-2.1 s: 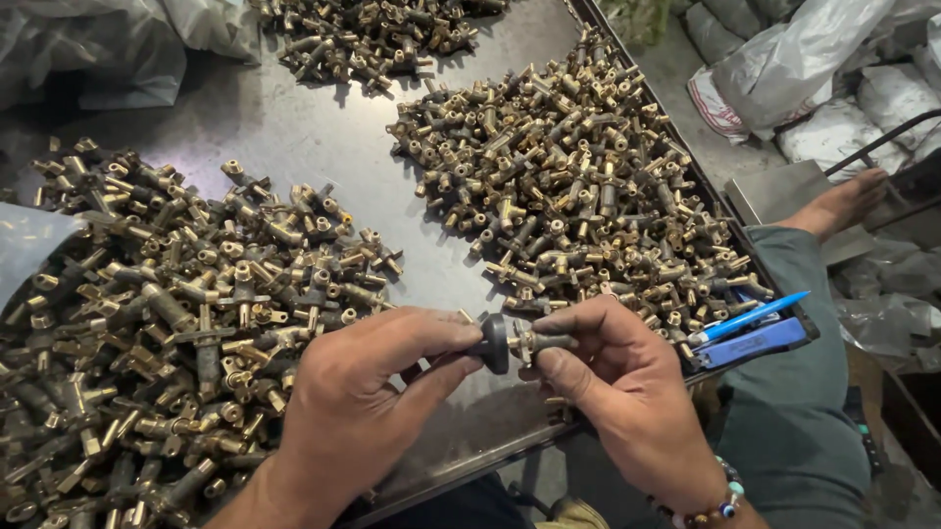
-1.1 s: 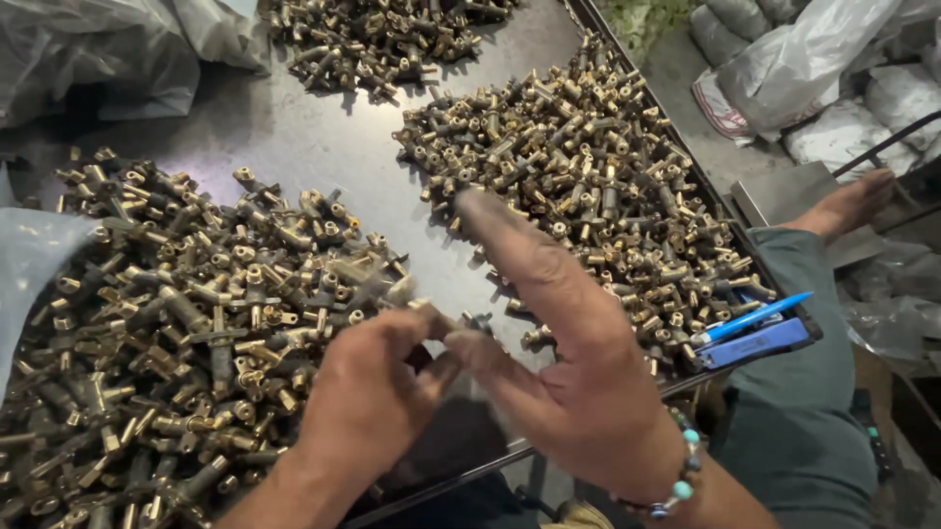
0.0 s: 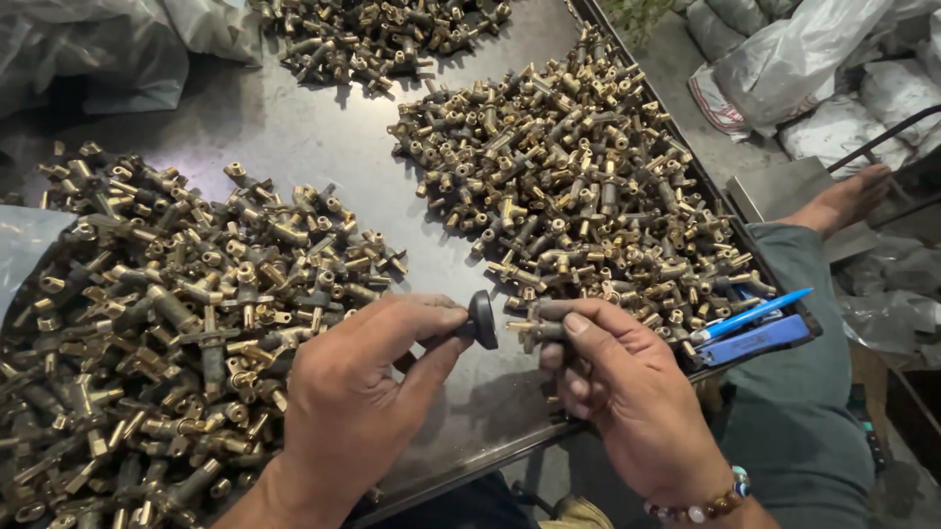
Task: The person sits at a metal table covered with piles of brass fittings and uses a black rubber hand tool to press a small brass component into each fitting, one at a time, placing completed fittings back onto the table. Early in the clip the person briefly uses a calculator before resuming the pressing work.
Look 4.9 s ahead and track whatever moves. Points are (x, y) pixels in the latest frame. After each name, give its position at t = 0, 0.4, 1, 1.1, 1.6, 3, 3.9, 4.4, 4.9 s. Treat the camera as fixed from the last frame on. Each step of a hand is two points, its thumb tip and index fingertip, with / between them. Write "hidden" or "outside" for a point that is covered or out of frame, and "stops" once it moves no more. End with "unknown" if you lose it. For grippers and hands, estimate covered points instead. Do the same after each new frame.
black rubber knob tool: (479, 320) (503, 342) (505, 358) (487, 335) (486, 340) (506, 342) (480, 320) (489, 329) (487, 372)
brass valve fitting: (541, 329) (541, 343) (539, 361) hidden hidden hidden hidden hidden hidden
brass valve fitting: hidden hidden hidden hidden (508, 283) (549, 339) hidden hidden hidden
brass valve fitting: hidden hidden hidden hidden hidden hidden (558, 280) (547, 324) (526, 367)
left hand: (463, 344)/(456, 317) (477, 361)/(476, 331) (477, 374)/(479, 350) (469, 361)/(466, 336) (467, 363)/(463, 336) (479, 357)/(477, 334) (468, 347)/(458, 321) (471, 357)/(467, 323) (467, 377)/(473, 362)
right hand: (577, 326)/(549, 311) (546, 347)/(525, 336) (558, 349)/(547, 371) (576, 318)/(558, 331) (513, 297)/(530, 281) (575, 336)/(561, 324) (545, 300)/(556, 285) (571, 339)/(560, 315) (551, 388)/(539, 366)

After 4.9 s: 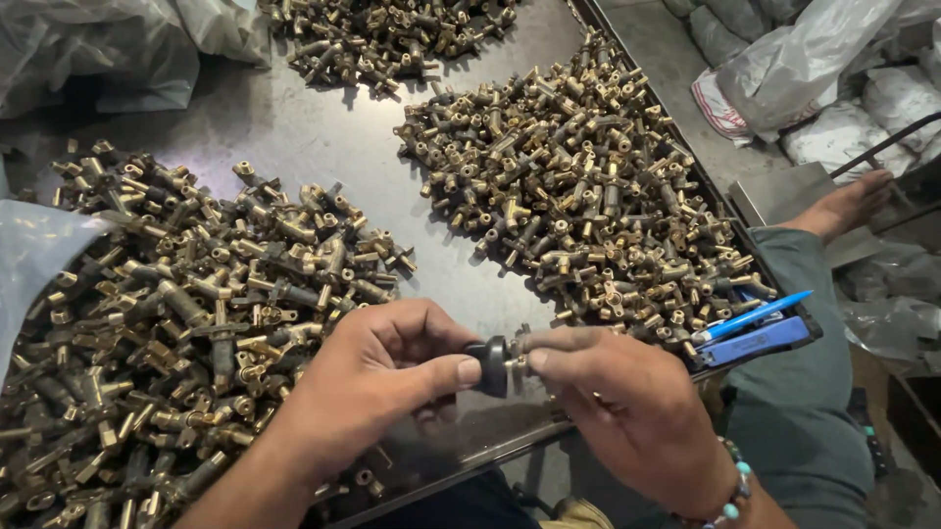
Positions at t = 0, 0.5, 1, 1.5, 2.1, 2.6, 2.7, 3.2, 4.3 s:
black rubber knob tool: (491, 366) (490, 312) (468, 316) (485, 321) (501, 355) (478, 333) (481, 341) (489, 344) (506, 336)
brass valve fitting: (525, 342) (525, 342) (508, 350) (532, 318) (540, 355) (454, 284) (348, 304) hidden hidden
brass valve fitting: hidden hidden hidden hidden hidden hidden hidden (546, 344) (550, 324)
left hand: (471, 370)/(477, 356) (467, 341)/(469, 319) (458, 335)/(445, 313) (467, 347)/(463, 316) (477, 376)/(483, 351) (455, 353)/(450, 329) (453, 361)/(450, 336) (471, 364)/(464, 336) (480, 359)/(474, 338)
right hand: (554, 382)/(542, 360) (585, 312)/(574, 297) (514, 363)/(522, 341) (556, 322)/(549, 309) (545, 372)/(542, 355) (550, 305)/(543, 245) (540, 335)/(528, 268) (558, 360)/(555, 339) (561, 325)/(543, 320)

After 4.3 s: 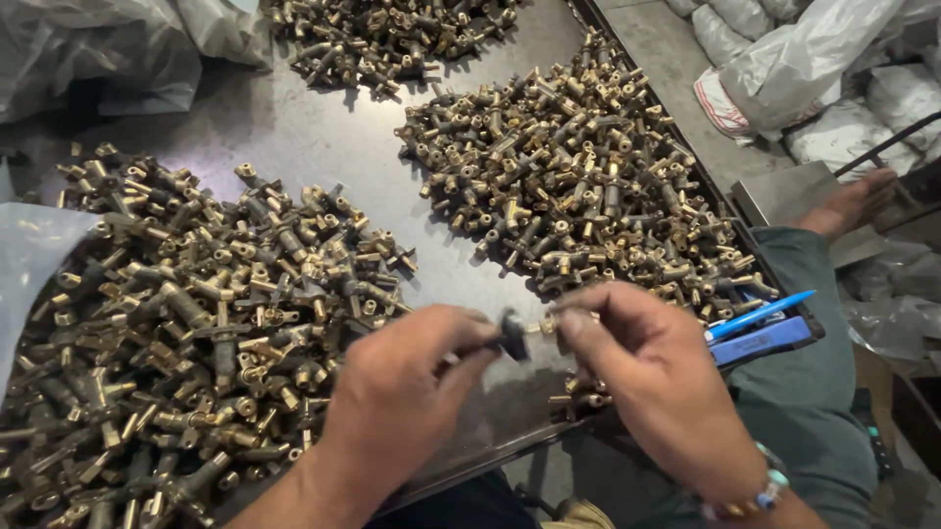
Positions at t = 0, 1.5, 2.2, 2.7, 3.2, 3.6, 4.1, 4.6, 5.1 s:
black rubber knob tool: (512, 336) (525, 364) (508, 330) (503, 350) (502, 340) (511, 347) (527, 362) (519, 366) (503, 347)
brass valve fitting: (556, 325) (555, 363) hidden hidden hidden hidden hidden hidden hidden
brass valve fitting: (576, 403) (576, 403) (576, 403) (566, 393) (559, 349) (565, 356) (561, 366) (548, 366) (332, 234)
left hand: (487, 360)/(480, 339) (500, 381)/(500, 354) (489, 362)/(490, 332) (484, 371)/(474, 347) (481, 362)/(480, 335) (492, 370)/(489, 344) (500, 381)/(504, 352) (492, 387)/(499, 359) (474, 370)/(475, 343)
right hand: (567, 326)/(549, 321) (563, 379)/(548, 348) (603, 317)/(593, 293) (572, 396)/(577, 374) (568, 364)/(571, 350) (583, 358)/(572, 337) (579, 344)/(555, 369) (563, 369)/(552, 378) (507, 351)/(501, 265)

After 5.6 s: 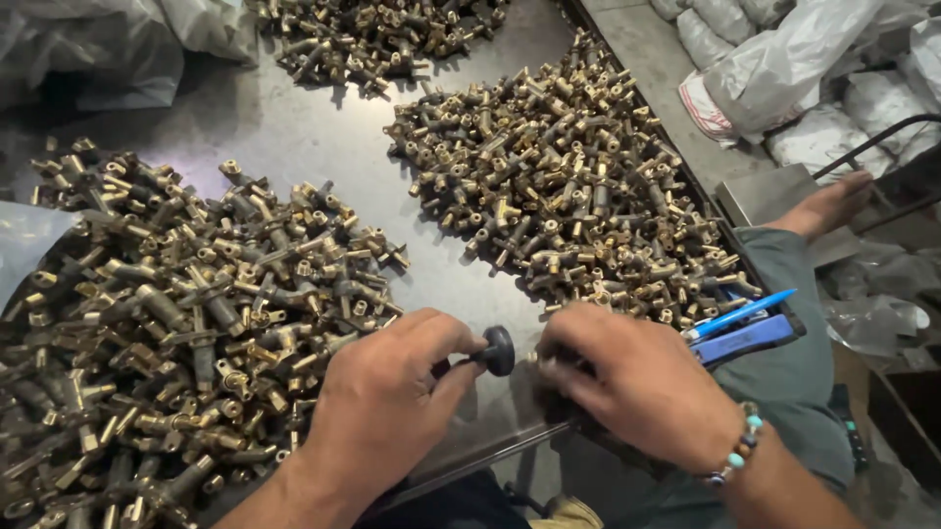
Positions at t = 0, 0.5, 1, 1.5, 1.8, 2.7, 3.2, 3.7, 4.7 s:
black rubber knob tool: (497, 351) (511, 360) (501, 342) (498, 384) (517, 371) (510, 376) (519, 366) (524, 361) (506, 342)
brass valve fitting: (547, 360) (558, 326) (554, 346) (526, 382) (552, 371) hidden hidden hidden hidden
brass valve fitting: hidden hidden hidden hidden hidden (588, 364) (566, 377) (559, 359) (546, 347)
left hand: (476, 372)/(471, 347) (486, 381)/(488, 349) (479, 363)/(477, 331) (475, 383)/(482, 374) (483, 393)/(492, 364) (490, 395)/(483, 375) (496, 387)/(494, 362) (496, 387)/(500, 356) (486, 366)/(484, 345)
right hand: (547, 378)/(548, 352) (579, 330)/(565, 308) (567, 358)/(557, 332) (543, 399)/(534, 372) (558, 369)/(541, 361) (586, 376)/(608, 360) (593, 379)/(574, 362) (593, 353)/(564, 361) (576, 337)/(558, 343)

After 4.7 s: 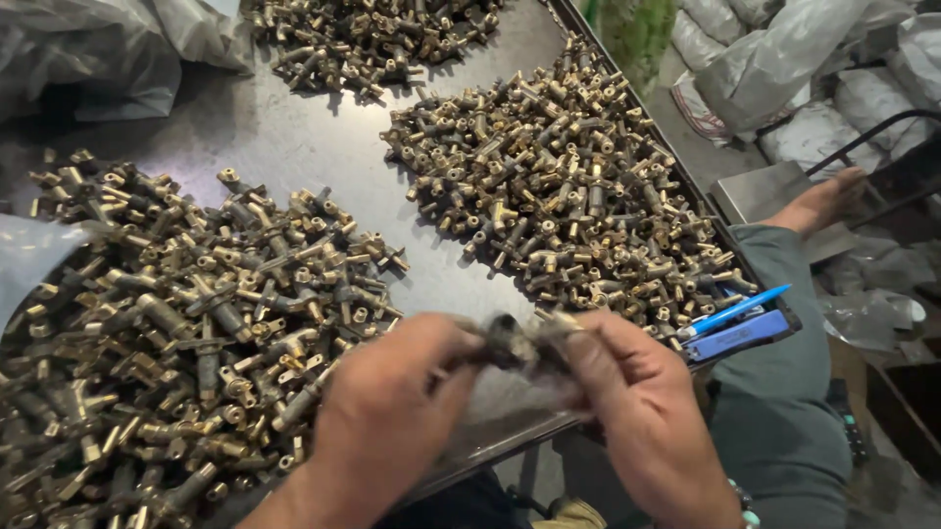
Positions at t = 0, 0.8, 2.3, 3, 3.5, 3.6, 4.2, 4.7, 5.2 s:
black rubber knob tool: (500, 342) hidden (511, 339) (546, 344) (568, 352) (571, 360) (562, 383) (572, 366) (511, 299)
brass valve fitting: hidden hidden (575, 359) (577, 358) (581, 364) (581, 370) (591, 389) (590, 372) hidden
left hand: (480, 367)/(477, 346) (469, 290)/(469, 271) (505, 338)/(510, 325) (525, 334)/(533, 327) (541, 373)/(552, 339) (541, 378)/(559, 345) (537, 384)/(542, 358) (538, 380)/(550, 356) (491, 318)/(486, 291)
right hand: (571, 337)/(553, 343) (581, 351)/(587, 319) (602, 370)/(583, 363) (603, 370)/(588, 356) (600, 376)/(582, 367) (600, 378)/(581, 370) (591, 410)/(591, 376) (601, 364)/(584, 371) (574, 289)/(566, 290)

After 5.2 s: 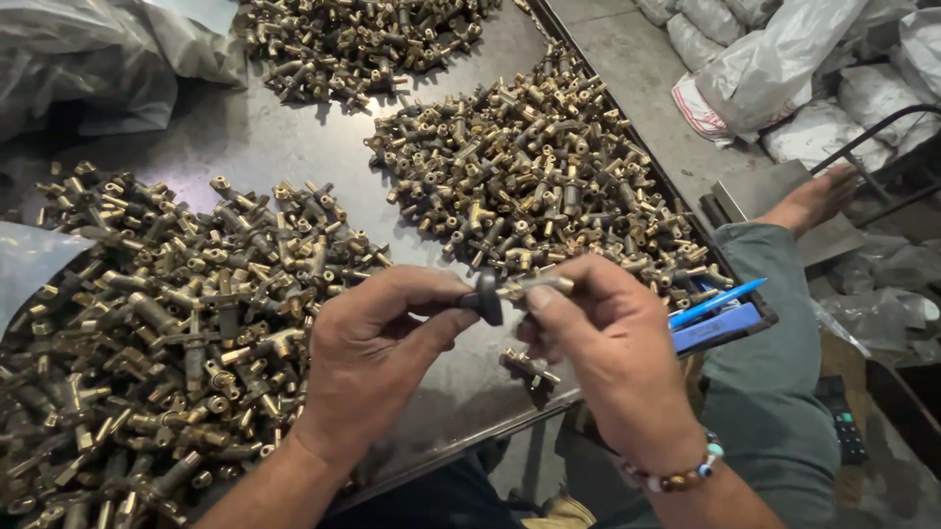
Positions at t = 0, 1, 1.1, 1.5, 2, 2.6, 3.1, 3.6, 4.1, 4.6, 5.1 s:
black rubber knob tool: (485, 298) (505, 315) (512, 328) (521, 340) (537, 350) (507, 333) (467, 276) (450, 263) (498, 304) (505, 315) (488, 325)
brass valve fitting: (534, 289) (572, 310) (563, 320) (557, 343) (564, 350) hidden hidden hidden hidden hidden hidden
handful of brass fittings: hidden hidden hidden hidden hidden (593, 264) (502, 344) (509, 367) stops
brass valve fitting: hidden hidden hidden hidden hidden hidden hidden hidden (552, 294) (555, 313) (519, 326)
left hand: (466, 317)/(460, 291) (486, 336)/(481, 307) (491, 341)/(487, 312) (497, 352)/(500, 321) (512, 367)/(518, 342) (493, 354)/(486, 336) (456, 303)/(447, 278) (433, 281)/(425, 268) (478, 321)/(475, 294) (482, 333)/(483, 302) (466, 326)/(472, 310)
right hand: (547, 287)/(542, 290) (580, 317)/(575, 305) (579, 323)/(571, 310) (559, 359)/(555, 336) (582, 345)/(572, 345) (558, 290)/(574, 222) (534, 365)/(534, 312) (447, 302)/(475, 281) (571, 301)/(567, 281) (571, 326)/(560, 306) (544, 341)/(539, 313)

